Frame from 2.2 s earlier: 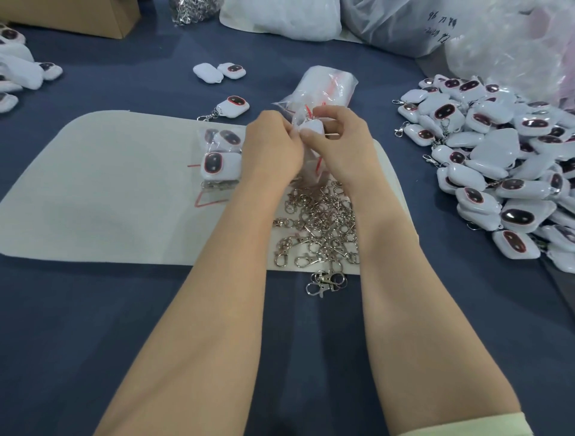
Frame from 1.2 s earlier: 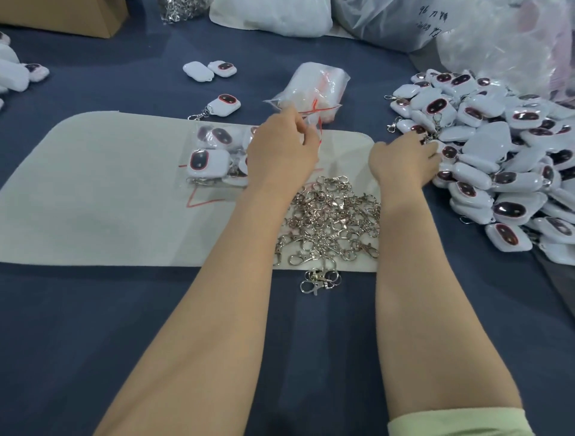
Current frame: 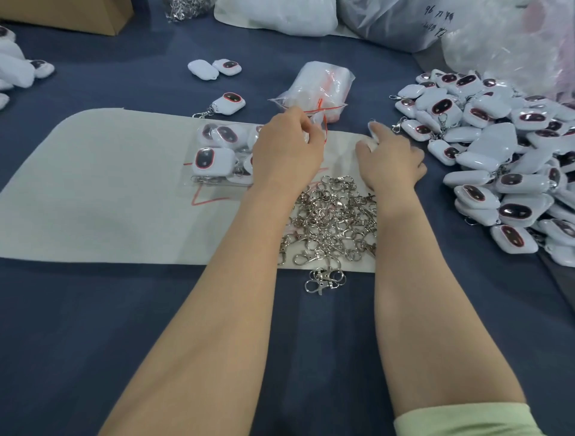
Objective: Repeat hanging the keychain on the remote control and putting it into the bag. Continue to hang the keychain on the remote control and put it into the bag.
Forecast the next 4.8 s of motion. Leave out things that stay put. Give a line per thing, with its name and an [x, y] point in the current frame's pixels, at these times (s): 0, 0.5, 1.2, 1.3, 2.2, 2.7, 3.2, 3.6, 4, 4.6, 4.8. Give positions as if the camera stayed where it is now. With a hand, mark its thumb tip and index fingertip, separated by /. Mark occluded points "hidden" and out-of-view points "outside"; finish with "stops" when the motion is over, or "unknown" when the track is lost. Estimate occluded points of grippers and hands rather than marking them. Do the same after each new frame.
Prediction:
clear zip bag filled with remotes: [238, 154] [237, 153] [231, 151] [232, 152] [231, 151] [233, 152] [235, 152] [235, 152] [235, 153] [231, 151] [305, 88]
white keychain remote: [375, 133] [314, 67] [306, 106] [308, 107] [304, 112] [319, 122] [353, 115] [315, 125] [318, 125] hidden hidden
left hand: [314, 116]/[308, 126] [303, 76]/[300, 86] [282, 103]/[291, 98] [283, 106]/[294, 97] [286, 106]/[295, 94] [301, 110]/[306, 99] [305, 121]/[295, 127] [296, 130]/[296, 141] [304, 95]/[304, 108] [292, 69]/[296, 85] [290, 16]/[306, 28]
right hand: [364, 139]/[372, 124] [334, 108]/[311, 85] [298, 119]/[297, 117] [301, 121]/[298, 120] [311, 110]/[293, 118] [313, 113]/[313, 120] [351, 108]/[349, 117] [313, 116]/[320, 119] [313, 110]/[305, 110] [309, 124]/[300, 133] [318, 21]/[305, 35]

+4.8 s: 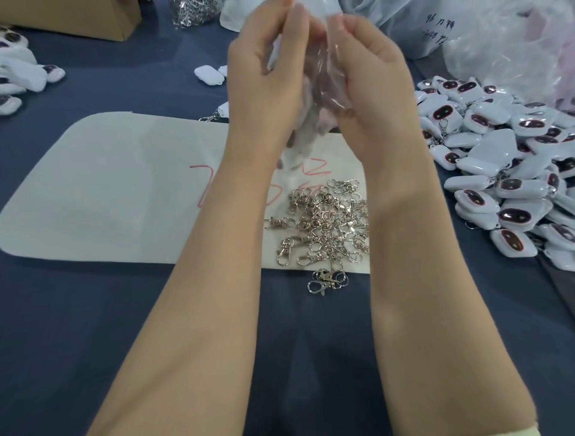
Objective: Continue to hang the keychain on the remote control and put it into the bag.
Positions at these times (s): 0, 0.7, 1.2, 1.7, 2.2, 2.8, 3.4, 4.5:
clear zip bag filled with remotes: [310, 94] [307, 95] [311, 100] [311, 99] [311, 101] [312, 104] [313, 109] [299, 108]
left hand: [296, 26]/[312, 39] [272, 30]/[270, 40] [275, 36]/[286, 48] [264, 28]/[276, 39] [260, 39]/[268, 47] [302, 48]/[304, 51] [302, 41]/[292, 84] [230, 57]/[270, 75]
right hand: [322, 32]/[310, 45] [348, 35]/[327, 63] [335, 45]/[335, 53] [334, 45]/[335, 52] [332, 47]/[329, 58] [318, 54]/[319, 62] [315, 57]/[314, 70] [362, 66]/[320, 95]

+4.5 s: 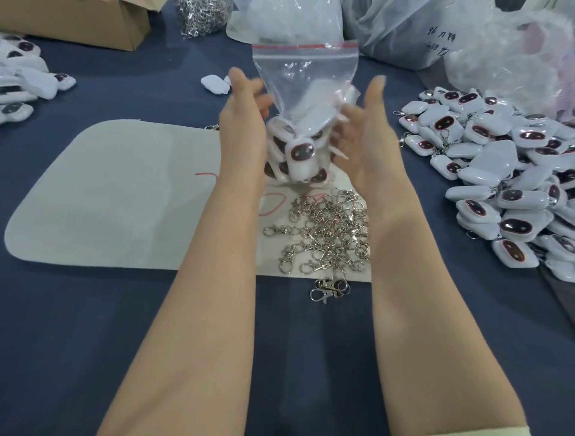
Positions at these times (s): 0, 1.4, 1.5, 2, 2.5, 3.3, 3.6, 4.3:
clear zip bag filled with remotes: [304, 119] [300, 142] [298, 136] [275, 83] [270, 104] stops
left hand: [237, 70]/[276, 86] [278, 111]/[272, 125] [267, 100]/[263, 112] [284, 73]/[251, 56] [293, 112]/[301, 117] [304, 125]/[308, 116] [304, 116]/[305, 107] [312, 120]/[312, 105]
right hand: [365, 79]/[324, 106] [329, 144]/[320, 141] [320, 140]/[323, 130] [290, 105]/[284, 103] [334, 126]/[318, 119] [323, 128]/[334, 112] [322, 112]/[324, 111] [345, 113]/[342, 128]

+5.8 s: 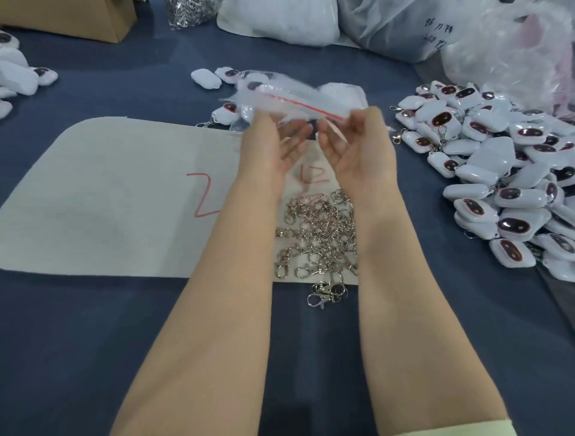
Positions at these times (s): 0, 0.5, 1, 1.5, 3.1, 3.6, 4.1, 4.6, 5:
clear zip bag with red strip: [287, 97] [267, 98] [266, 100] [255, 148] [251, 82] [334, 92] [286, 108] [283, 101] [309, 129]
left hand: [274, 110]/[294, 114] [290, 131]/[297, 134] [234, 99]/[218, 111] [315, 123]/[290, 129] [277, 88]/[297, 103] [339, 125]/[356, 125] [313, 109]/[326, 113] [299, 99]/[304, 96] [340, 86]/[274, 4]
right hand: [344, 116]/[340, 120] [298, 111]/[301, 125] [326, 130]/[315, 134] [305, 149]/[304, 147] [295, 101]/[289, 111] [379, 80]/[339, 78] [330, 80]/[301, 100] [357, 75]/[291, 87] [376, 71]/[306, 131]

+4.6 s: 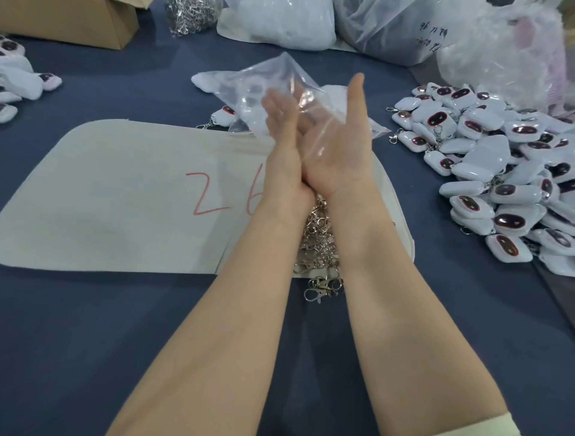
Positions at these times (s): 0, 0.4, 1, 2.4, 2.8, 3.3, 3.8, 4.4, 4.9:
clear zip bag with red strip: [279, 101] [306, 127] [245, 177] [259, 194] stops
white keychain remote: hidden hidden hidden hidden hidden [449, 217] [445, 248] stops
left hand: [295, 99]/[300, 96] [333, 84]/[269, 6] [348, 226]/[325, 150] [378, 166]/[350, 139] [403, 148]/[388, 146] [403, 158]/[387, 152] [393, 167]/[382, 157] [385, 144]/[373, 143] [348, 135]/[348, 124]
right hand: [351, 74]/[287, 88] [369, 70]/[302, 130] [326, 108]/[302, 160] [440, 141]/[454, 126] [407, 147]/[400, 149] [429, 155]/[428, 143] [430, 145]/[421, 159] [398, 130]/[386, 128] [376, 148]/[363, 149]

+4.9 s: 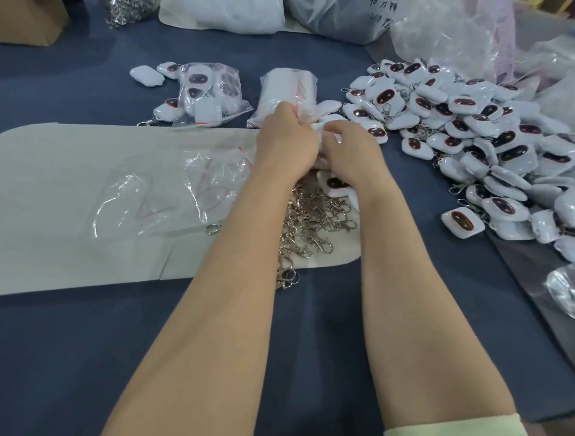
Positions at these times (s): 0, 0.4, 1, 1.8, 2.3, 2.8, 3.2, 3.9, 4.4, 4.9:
clear zip bag with red strip: [178, 193] [178, 193] [178, 193] [178, 193] [105, 214] [116, 192] [112, 184] [115, 180] [110, 188] [116, 167]
white keychain remote: hidden hidden [258, 137] [249, 111] [280, 121] [278, 123] [272, 123] [251, 87] [199, 111] hidden
white keychain remote: hidden hidden hidden hidden [227, 139] [227, 139] [227, 139] [227, 139] [229, 118] [223, 116]
left hand: [295, 120]/[295, 108] [243, 111]/[255, 101] [227, 138]/[233, 123] [228, 111]/[242, 97] [234, 149]/[204, 139] [228, 146]/[223, 130] [237, 159]/[217, 155] [207, 154]/[206, 149] [193, 125]/[197, 108] [199, 110]/[201, 93]
right hand: [327, 131]/[317, 133] [284, 143]/[291, 123] [255, 146]/[253, 131] [246, 116]/[248, 120] [264, 122]/[264, 119] [270, 115]/[263, 118] [272, 116]/[261, 113] [253, 95]/[255, 91] [220, 126]/[245, 118] [227, 116]/[232, 129]

